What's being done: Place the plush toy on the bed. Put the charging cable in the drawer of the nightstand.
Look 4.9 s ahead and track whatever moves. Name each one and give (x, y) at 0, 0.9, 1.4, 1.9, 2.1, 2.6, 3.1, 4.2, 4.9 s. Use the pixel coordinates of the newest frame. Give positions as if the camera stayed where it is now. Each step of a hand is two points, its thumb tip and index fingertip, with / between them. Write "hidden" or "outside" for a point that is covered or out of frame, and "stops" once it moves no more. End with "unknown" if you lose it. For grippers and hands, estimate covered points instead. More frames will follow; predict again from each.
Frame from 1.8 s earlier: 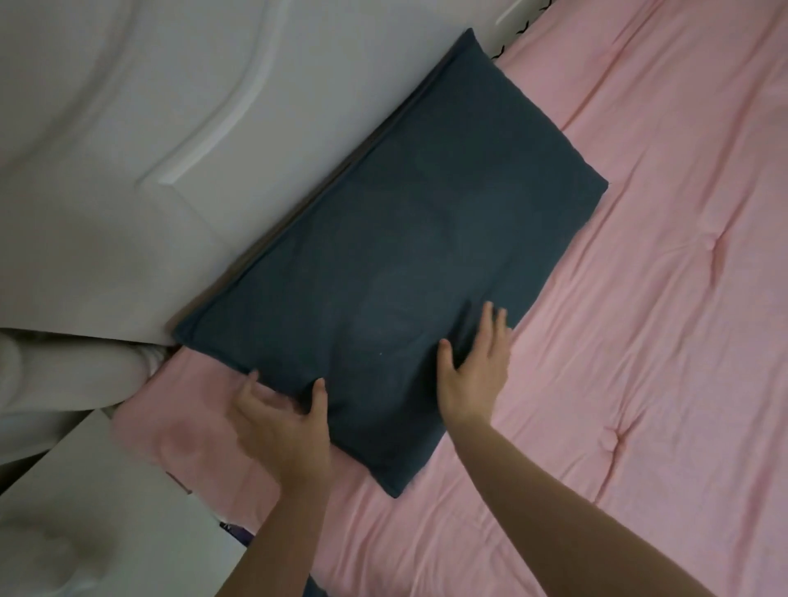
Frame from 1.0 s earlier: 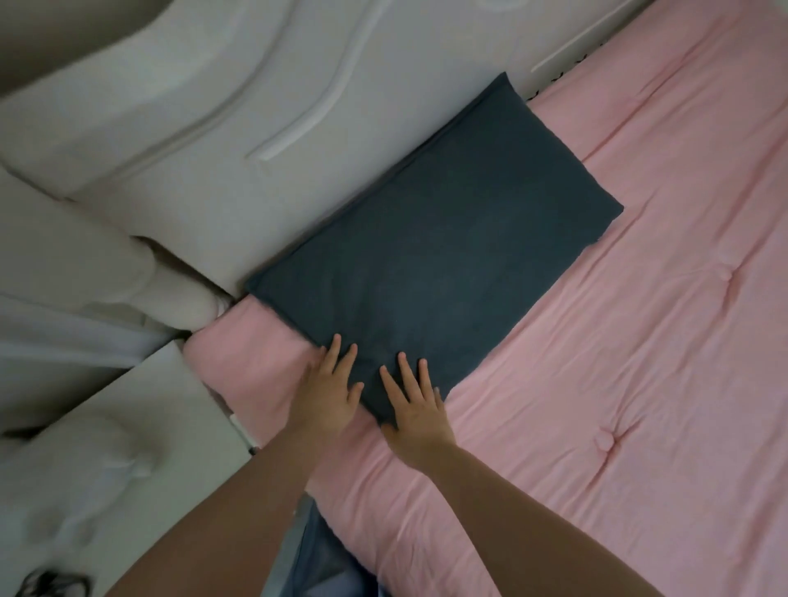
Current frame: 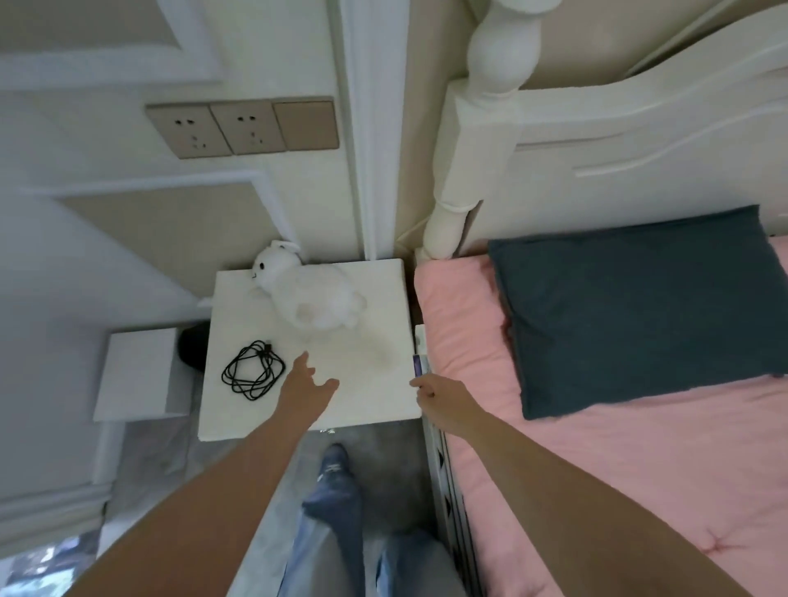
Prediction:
white plush lamb: (308, 292) (308, 292) (311, 290) (349, 298) (398, 310) (480, 295) (476, 296) (481, 303) (481, 303)
left hand: (336, 382)/(308, 352) (287, 318)/(295, 323) (283, 318)/(292, 325) (338, 308)/(332, 308) (387, 322)/(375, 309) (483, 310)/(463, 280) (491, 300)/(469, 280) (435, 316)/(429, 304) (311, 406)/(313, 410)
right hand: (426, 391)/(412, 384) (284, 316)/(292, 305) (301, 300)/(304, 294) (364, 303)/(361, 286) (413, 322)/(414, 306) (500, 316)/(508, 299) (492, 310)/(505, 291) (489, 325)/(474, 309) (389, 390)/(377, 377)

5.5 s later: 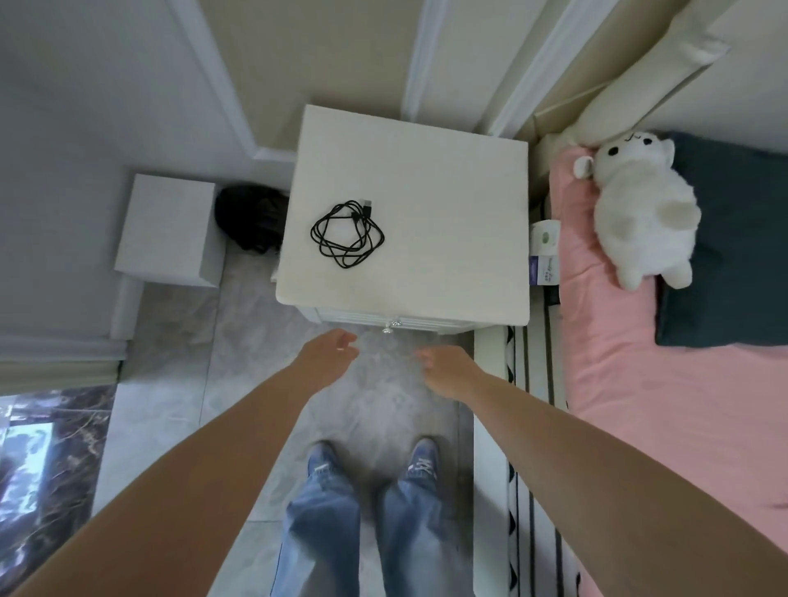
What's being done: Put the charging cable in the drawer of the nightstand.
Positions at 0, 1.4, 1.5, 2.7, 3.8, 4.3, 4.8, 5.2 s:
coiled black charging cable: (347, 234) (347, 234) (347, 234) (347, 234) (346, 259) (369, 362) (368, 356) (366, 354)
white-fronted wooden nightstand drawer: (389, 322) (395, 332) (395, 334) (392, 370) (386, 366) stops
left hand: (355, 348)/(355, 337) (354, 355)/(356, 321) (352, 357)/(355, 327) (349, 404)/(350, 415) (352, 287)/(344, 275) (355, 386)/(361, 386) (345, 387)/(360, 373) (353, 396)/(357, 372)
right hand: (427, 370)/(413, 358) (400, 379)/(386, 348) (391, 370)/(384, 348) (413, 413)/(406, 423) (387, 340)/(373, 337) (380, 355)/(386, 341) (374, 362)/(374, 351) (367, 365)/(377, 355)

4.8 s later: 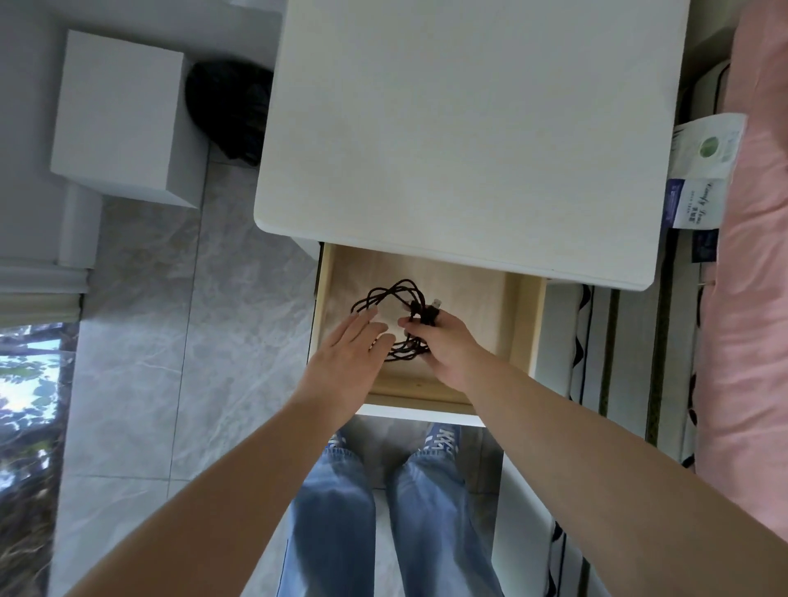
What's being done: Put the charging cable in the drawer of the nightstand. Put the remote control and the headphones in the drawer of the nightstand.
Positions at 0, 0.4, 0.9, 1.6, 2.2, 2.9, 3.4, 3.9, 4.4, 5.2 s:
white-fronted wooden nightstand drawer: (422, 338) (422, 338) (422, 338) (432, 335) (444, 275) (447, 269) (460, 289) (460, 289) hidden hidden
left hand: (360, 361)/(382, 342) (370, 374)/(377, 339) (376, 382)/(380, 391) (351, 409)/(364, 404) (355, 281)/(378, 278) (377, 256)/(394, 243) (515, 331)/(530, 334) unknown
right hand: (403, 327)/(403, 311) (390, 329)/(405, 314) (420, 384)/(417, 373) (455, 442)/(443, 418) (486, 342)/(472, 303) (481, 304)/(476, 263) (594, 347)/(581, 335) unknown

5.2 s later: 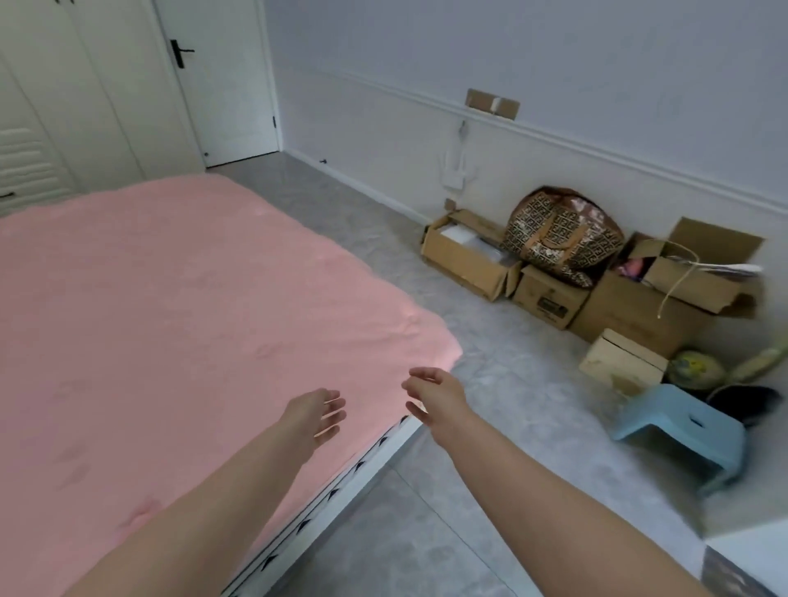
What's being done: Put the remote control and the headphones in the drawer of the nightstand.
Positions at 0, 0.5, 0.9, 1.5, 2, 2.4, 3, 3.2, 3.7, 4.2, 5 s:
left hand: (335, 397)/(341, 397) (435, 293)/(438, 296) (509, 277)/(509, 278) (547, 238)/(546, 242) (531, 204)/(531, 206) (512, 188)/(514, 189) (460, 153)/(461, 152) (427, 146)/(427, 148) (378, 131)/(380, 132) (331, 119)/(334, 118) (270, 101)/(271, 98)
right hand: (404, 387)/(408, 375) (502, 320)/(510, 313) (557, 288)/(563, 285) (596, 250)/(599, 246) (563, 202)/(566, 198) (544, 185)/(546, 183) (478, 154)/(479, 150) (450, 147)/(452, 142) (401, 128)/(402, 124) (354, 109)/(352, 105) (285, 91)/(284, 87)

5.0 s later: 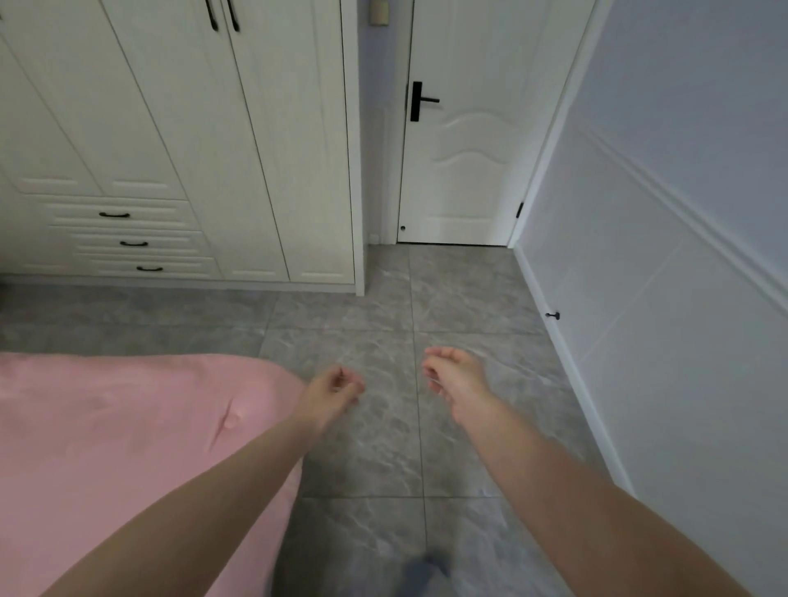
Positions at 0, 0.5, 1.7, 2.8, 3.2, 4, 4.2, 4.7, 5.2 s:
left hand: (355, 385)/(358, 383) (336, 261)/(335, 261) (206, 168)/(210, 164) (6, 165)/(9, 166) outside outside outside outside outside
right hand: (423, 364)/(424, 354) (385, 243)/(383, 235) (230, 155)/(231, 151) (32, 142)/(28, 136) outside outside outside outside outside

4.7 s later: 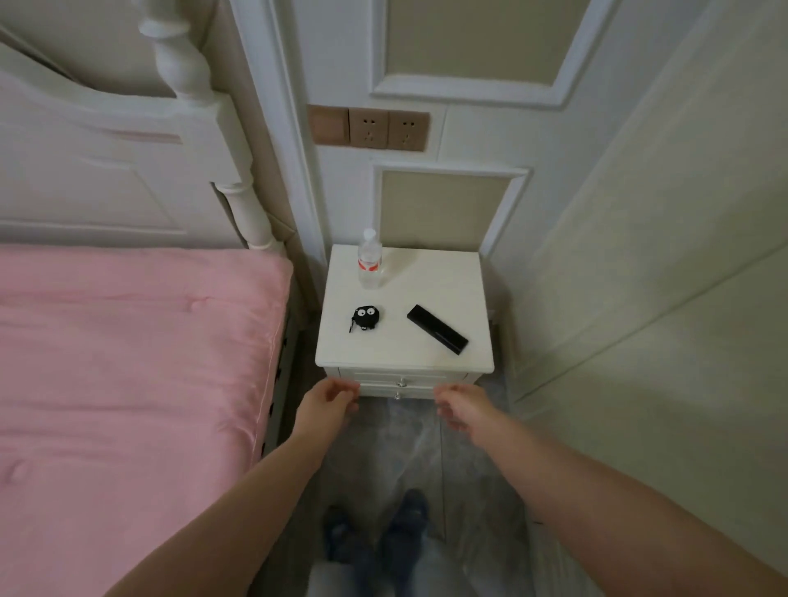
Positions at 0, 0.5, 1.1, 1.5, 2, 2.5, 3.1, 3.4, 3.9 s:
white-fronted wooden nightstand drawer: (400, 379) (400, 379) (394, 384) (404, 390) (399, 394) (399, 402) (400, 412) stops
left hand: (349, 393)/(356, 390) (365, 388)/(369, 377) (366, 393)/(371, 380) (373, 397)/(379, 379) (376, 422)/(377, 399) (375, 430)/(377, 419) (373, 444)/(376, 439) (372, 367)/(372, 365) (374, 326)/(369, 301)
right hand: (438, 398)/(433, 394) (408, 401)/(410, 389) (401, 395)/(398, 384) (402, 406)/(399, 393) (402, 424)/(399, 401) (409, 424)/(408, 423) (414, 442)/(409, 441) (411, 361)/(409, 352) (428, 331)/(436, 312)

